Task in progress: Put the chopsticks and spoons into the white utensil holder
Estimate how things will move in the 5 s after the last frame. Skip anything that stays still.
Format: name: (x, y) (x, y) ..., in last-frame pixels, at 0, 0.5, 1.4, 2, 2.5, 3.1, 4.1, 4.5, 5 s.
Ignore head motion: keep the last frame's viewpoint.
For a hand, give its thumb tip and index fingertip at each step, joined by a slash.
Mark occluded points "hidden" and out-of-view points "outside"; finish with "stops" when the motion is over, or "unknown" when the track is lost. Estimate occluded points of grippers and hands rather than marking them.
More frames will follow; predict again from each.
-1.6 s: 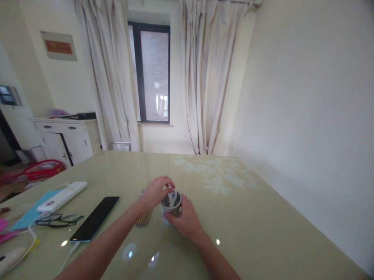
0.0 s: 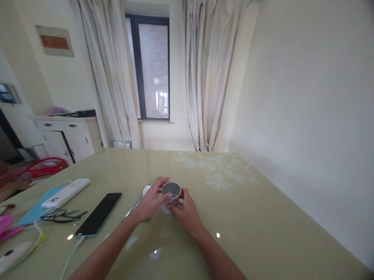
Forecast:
white utensil holder: (171, 197) (167, 185) (161, 186) (161, 186) (161, 186) (191, 199) (191, 217) stops
light wooden chopstick: hidden hidden hidden hidden hidden hidden (174, 182) (209, 193) (206, 191)
left hand: (170, 191)/(169, 180) (172, 183)/(163, 170) (191, 200)/(198, 211) (188, 197)/(194, 211) (177, 188)/(177, 185) (194, 211)/(188, 183) (168, 188)/(169, 193) (190, 207)/(197, 201) (155, 192)/(154, 192)
right hand: (168, 206)/(174, 191) (179, 195)/(180, 195) (178, 222)/(184, 218) (178, 224)/(186, 221) (180, 204)/(188, 210) (187, 207)/(189, 188) (201, 219)/(191, 192) (204, 197)/(198, 194) (211, 188)/(206, 189)

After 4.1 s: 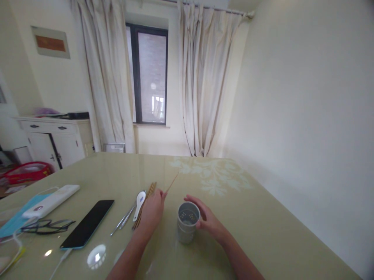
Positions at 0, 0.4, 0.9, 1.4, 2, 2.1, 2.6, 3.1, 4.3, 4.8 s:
light wooden chopstick: (169, 187) (205, 198) (202, 196) (193, 197) (191, 198) (188, 198) (185, 193) stops
dark wooden chopstick: hidden hidden hidden hidden hidden (160, 195) (164, 180) (215, 195) (194, 193) (194, 193)
wooden chopstick: hidden hidden hidden hidden hidden hidden hidden (166, 192) (212, 202) (211, 192)
left hand: (163, 194)/(164, 199) (186, 213)/(192, 207) (149, 199)/(148, 198) (150, 200)/(148, 201) (153, 202)/(152, 204) (155, 202)/(155, 205) (161, 191)/(163, 190) (184, 205)/(190, 196) (188, 215)/(197, 208) (181, 203)/(182, 200)
right hand: (196, 226)/(187, 198) (200, 203)/(194, 200) (206, 194)/(202, 195) (195, 199)/(189, 204) (193, 201)/(190, 204) (193, 201)/(190, 203) (199, 198)/(194, 199) (214, 197)/(207, 198) (199, 207)/(194, 202) (209, 194)/(204, 192)

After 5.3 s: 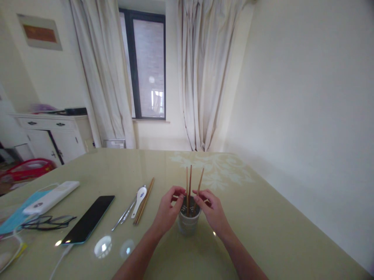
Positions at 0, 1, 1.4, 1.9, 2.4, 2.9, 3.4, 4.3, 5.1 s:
pale wooden chopstick: hidden hidden (163, 190) (208, 201) (212, 191) (198, 191) (199, 192) (194, 190) (194, 190)
reddish wooden chopstick: hidden hidden hidden (145, 204) (145, 204) (145, 204) (156, 190) (222, 192) (199, 190)
left hand: (184, 193)/(185, 193) (148, 193)/(150, 194) (158, 193)/(157, 196) (189, 212)/(199, 205) (185, 196)/(188, 190) (186, 195)/(191, 193) (150, 195)/(151, 198) (189, 201)/(191, 191) (184, 192)/(190, 192)
right hand: (194, 195)/(191, 192) (195, 194)/(191, 198) (198, 191)/(194, 190) (205, 205)/(200, 197) (215, 188)/(211, 188) (197, 194)/(194, 196) (202, 191)/(196, 194) (224, 192)/(216, 194) (198, 194)/(193, 196)

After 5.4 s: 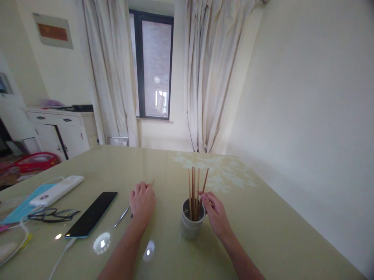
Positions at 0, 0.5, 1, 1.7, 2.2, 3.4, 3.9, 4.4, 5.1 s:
long dark metal spoon: (123, 215) (123, 215) (123, 215) (123, 215) hidden (138, 171) (161, 179) (186, 194) (187, 197)
tan wooden chopstick: (151, 186) (164, 181) (219, 210) (207, 193) (205, 194) (206, 195) (203, 196) stops
left hand: (152, 189)/(152, 189) (161, 186)/(160, 188) (197, 221)/(209, 216) (137, 192)/(138, 194) (140, 192)/(139, 191) (138, 174)/(139, 171) (157, 174)/(148, 174) (185, 188)/(185, 192) (181, 185)/(184, 185)
right hand: (202, 194)/(197, 201) (206, 192)/(199, 190) (214, 211)/(206, 206) (204, 193)/(202, 187) (203, 194)/(199, 188) (203, 195)/(202, 189) (202, 196)/(201, 195) (202, 197)/(202, 199) (199, 196)/(197, 194)

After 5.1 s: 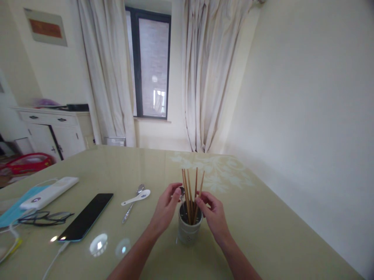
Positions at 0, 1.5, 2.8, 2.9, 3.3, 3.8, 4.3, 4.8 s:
white ceramic spoon: (138, 197) (186, 200) (192, 217) stops
left hand: (177, 186)/(181, 186) (179, 192)/(178, 192) (182, 193)/(182, 189) (180, 190)/(178, 183) (188, 196)/(187, 190) (192, 199)/(187, 201) (193, 198)/(188, 201) (193, 199)/(190, 199)
right hand: (196, 196)/(194, 194) (199, 195)/(191, 196) (205, 197)/(191, 198) (204, 196)/(191, 199) (198, 197)/(195, 207) (198, 198)/(195, 201) (203, 195)/(201, 194) (197, 197)/(194, 196)

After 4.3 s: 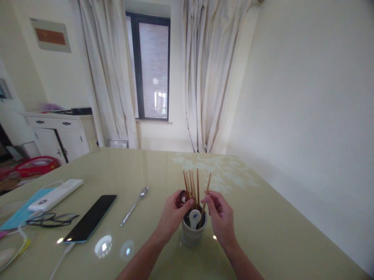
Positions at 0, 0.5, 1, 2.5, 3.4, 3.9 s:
shiny silver spoon: (135, 205) (135, 205) (135, 205) (178, 200) (188, 205) (189, 202)
left hand: (196, 199)/(191, 201) (196, 200)/(193, 199) (156, 180)/(158, 181) (182, 193)/(174, 187) (184, 199)/(182, 184) (186, 199)/(190, 192)
right hand: (206, 196)/(204, 195) (200, 197)/(196, 197) (203, 194)/(198, 194) (206, 194)/(199, 194) (205, 206)/(192, 198) (193, 245)/(186, 200)

